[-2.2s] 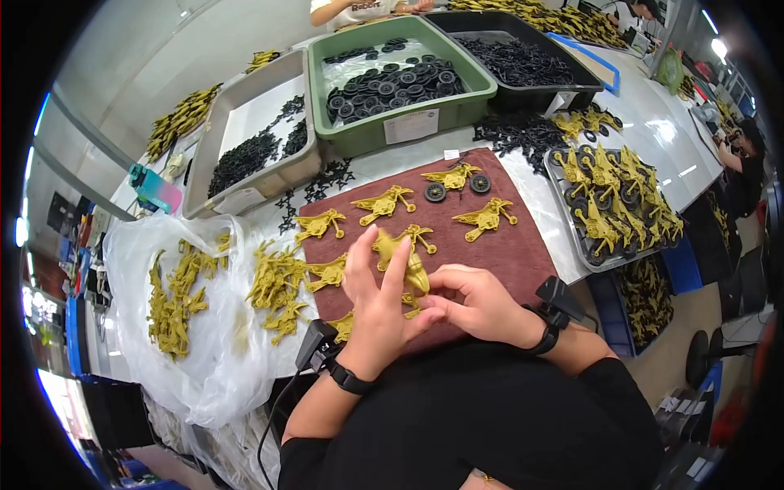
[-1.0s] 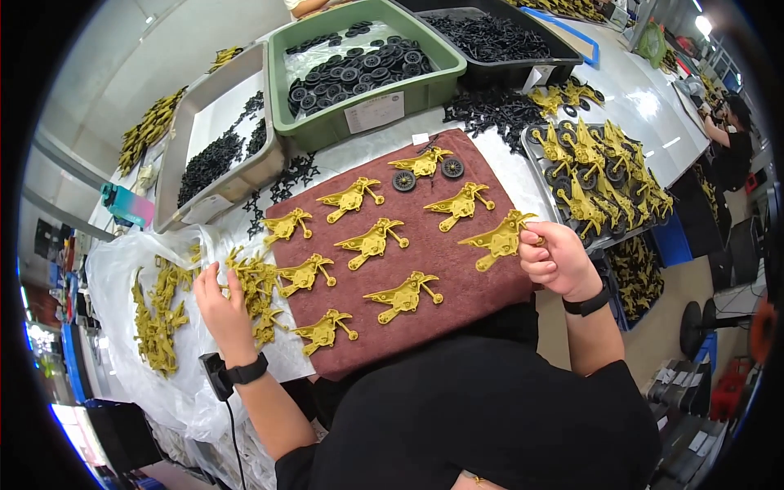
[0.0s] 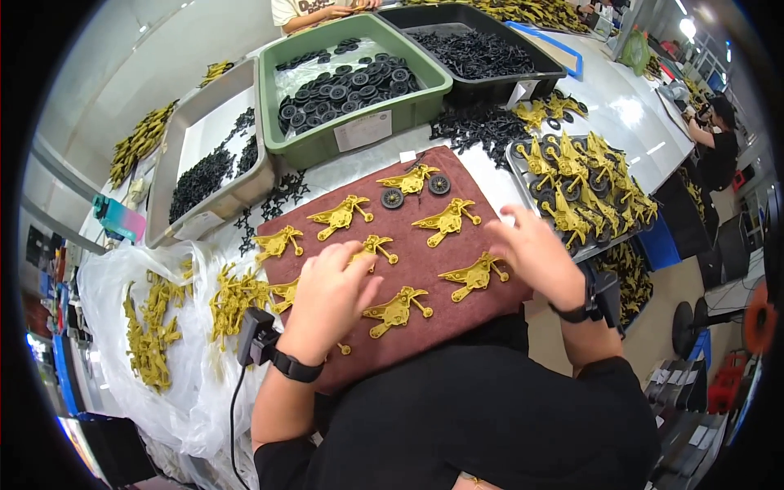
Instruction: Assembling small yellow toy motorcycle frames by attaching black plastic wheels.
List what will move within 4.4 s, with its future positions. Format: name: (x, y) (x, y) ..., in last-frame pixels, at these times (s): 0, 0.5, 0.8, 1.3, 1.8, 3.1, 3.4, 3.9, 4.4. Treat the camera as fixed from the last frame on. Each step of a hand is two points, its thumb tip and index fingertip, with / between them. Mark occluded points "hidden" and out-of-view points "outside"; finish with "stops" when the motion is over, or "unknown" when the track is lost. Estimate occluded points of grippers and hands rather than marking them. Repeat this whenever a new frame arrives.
black toy handlebar: hidden hidden (465, 125) (350, 185) (345, 198) (350, 192) stops
bunch of black toy handlebars: hidden hidden hidden hidden hidden (462, 133) (479, 108) (464, 139) (362, 284)
left hand: (374, 283)/(370, 258) (379, 253)/(363, 218) (383, 253)/(358, 212) (387, 263)/(358, 216) (392, 265)/(360, 215) (335, 270)/(314, 237) (323, 271)/(304, 242) (315, 272)/(296, 244) (314, 275)/(291, 248)
right hand: (497, 252)/(493, 228) (472, 139)/(466, 136) (471, 128)/(468, 126) (365, 183)/(356, 179) (362, 192)/(352, 191) (474, 139)/(460, 131) (475, 116)/(472, 107) (451, 134)/(453, 134) (369, 293)/(354, 277)

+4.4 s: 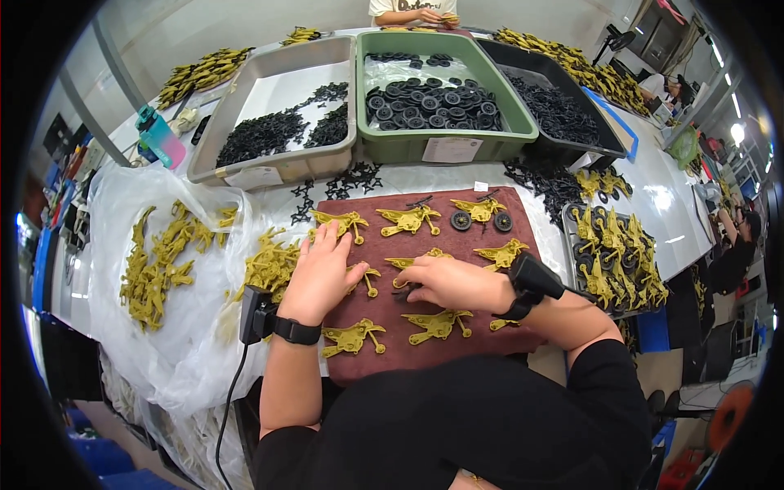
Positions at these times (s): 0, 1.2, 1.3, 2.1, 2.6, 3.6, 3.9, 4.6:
left hand: (362, 269)/(346, 236) (379, 271)/(350, 227) (378, 271)/(350, 227) (383, 276)/(352, 225) (381, 271)/(353, 225) (356, 299)/(350, 275) (365, 305)/(355, 277) (374, 314)/(360, 278)
right hand: (414, 301)/(402, 282) (368, 210)/(348, 202) (366, 211)/(348, 203) (358, 210)/(357, 205) (362, 208)/(356, 204) (384, 277)/(376, 270) (376, 248)/(373, 249) (366, 258)/(368, 255)

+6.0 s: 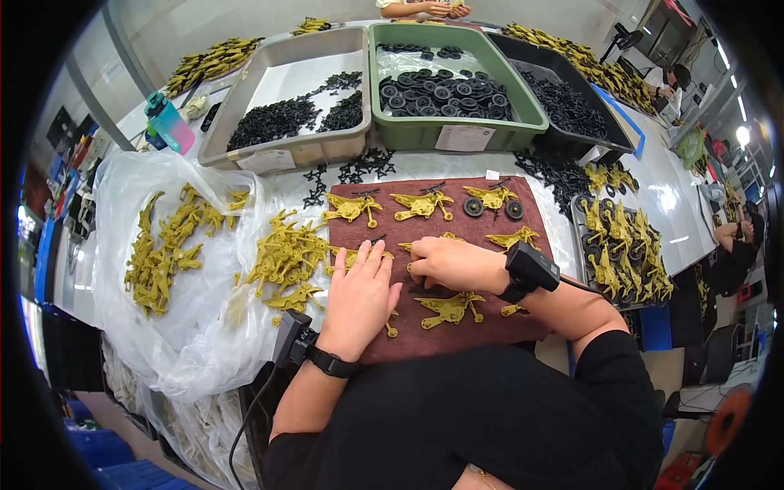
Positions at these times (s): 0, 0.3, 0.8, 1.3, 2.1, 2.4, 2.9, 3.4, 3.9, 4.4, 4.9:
black toy handlebar: (413, 272) (431, 226) (439, 233) (434, 236) (441, 229) stops
black toy handlebar: hidden hidden hidden hidden hidden (413, 283) (495, 236) (521, 223) (517, 226) stops
left hand: (394, 286)/(388, 257) (426, 287)/(420, 258) (448, 292)/(442, 259) (448, 295)/(440, 261) (430, 279)/(435, 257) (378, 260)/(410, 240) (433, 272)/(449, 257) (507, 273)/(515, 251) unknown
right hand: (427, 285)/(417, 281) (436, 237)/(433, 228) (447, 233)/(443, 227) (447, 234)/(439, 229) (454, 244)/(449, 237) (423, 293)/(420, 284) (490, 232)/(486, 216) (523, 223)/(520, 219) (519, 227)/(515, 222) stops

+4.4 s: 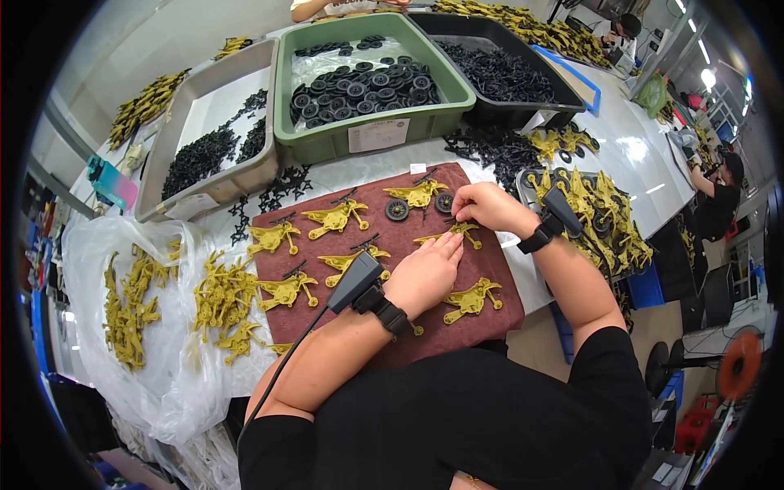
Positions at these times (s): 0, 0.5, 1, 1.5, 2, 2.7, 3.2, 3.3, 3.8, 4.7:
black toy handlebar: hidden hidden hidden (348, 295) (342, 296) (481, 268) (474, 279) stops
left hand: (447, 275)/(456, 247) (445, 271)/(456, 246) (445, 267)/(456, 245) (357, 243)/(380, 219) (325, 260)/(338, 238) (461, 340)/(476, 311) (460, 333)/(477, 309) (460, 335)/(477, 310) (464, 327)/(476, 306) (438, 339)/(454, 322)
right hand: (458, 219)/(455, 214) (457, 217)/(456, 216) (456, 221)/(456, 217) (416, 251)/(412, 246) (356, 299)/(354, 289) (484, 268)/(478, 261) (478, 275)/(477, 272) (478, 277)/(476, 273) (474, 275)/(478, 271) (489, 174)/(488, 173)

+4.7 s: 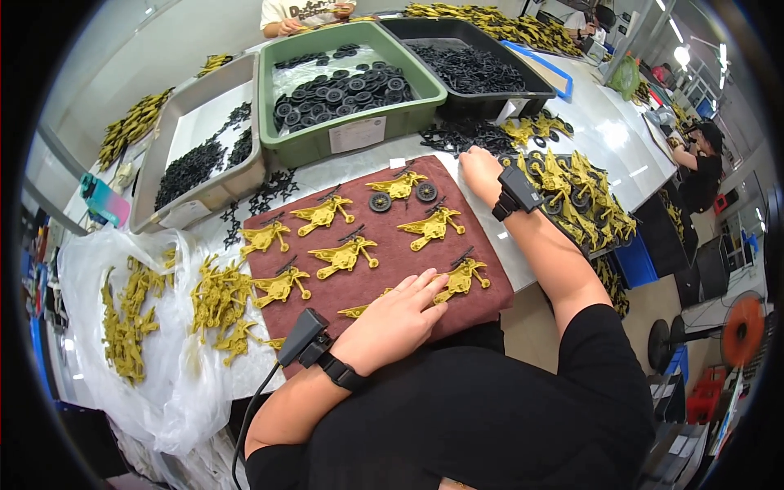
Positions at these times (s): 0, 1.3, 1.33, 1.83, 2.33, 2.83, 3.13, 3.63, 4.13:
black toy handlebar: hidden (431, 159) (417, 168) (331, 265) (350, 281) (385, 289) stops
black toy handlebar: hidden hidden hidden (350, 286) hidden hidden hidden hidden (342, 332)
left hand: (430, 321)/(444, 304) (344, 283)/(346, 254) (337, 276)/(334, 244) (311, 283)/(320, 273) (349, 293)/(350, 291) (386, 330)/(385, 310) (385, 328)/(387, 310) (386, 326)/(386, 310) (389, 342)/(340, 274)
right hand: (467, 165)/(467, 165) (432, 162)/(435, 162) (418, 170)/(421, 170) (341, 273)/(334, 264) (361, 282)/(350, 272) (394, 285)/(389, 279) (391, 286)/(389, 284) (386, 285)/(387, 281) (373, 277)/(363, 268)

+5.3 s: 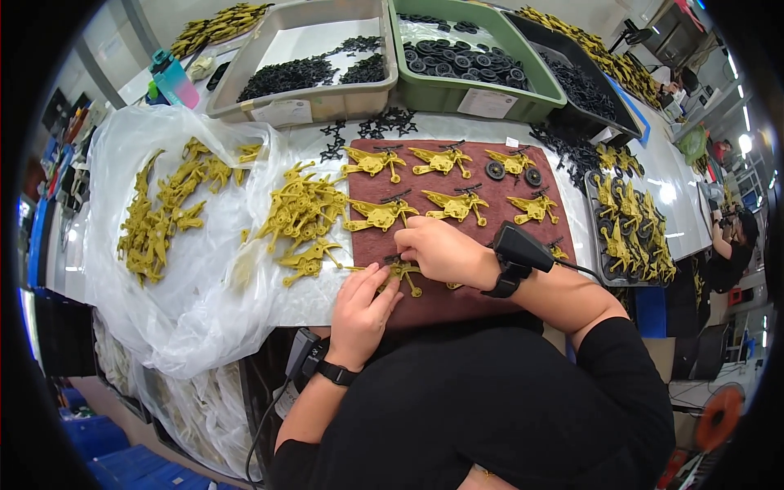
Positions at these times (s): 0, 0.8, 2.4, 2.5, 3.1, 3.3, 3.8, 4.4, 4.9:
handful of black toy wheels: hidden hidden (466, 88) (466, 87) (472, 68) (475, 49) (494, 85) (476, 129) (482, 141)
left hand: (396, 297)/(396, 281) (393, 297)/(391, 282) (464, 107)/(445, 71) (467, 106)/(446, 71) (482, 87)/(467, 52) (480, 85)/(465, 28) (476, 101)/(503, 81) (455, 133)/(484, 125) (466, 161)/(473, 147)
right hand: (403, 257)/(407, 255) (413, 252)/(409, 246) (458, 72)/(478, 90) (458, 72)/(477, 91) (463, 37)/(461, 56) (473, 32)/(472, 34) (490, 106)/(509, 77) (482, 137)/(481, 117) (489, 158)/(486, 141)

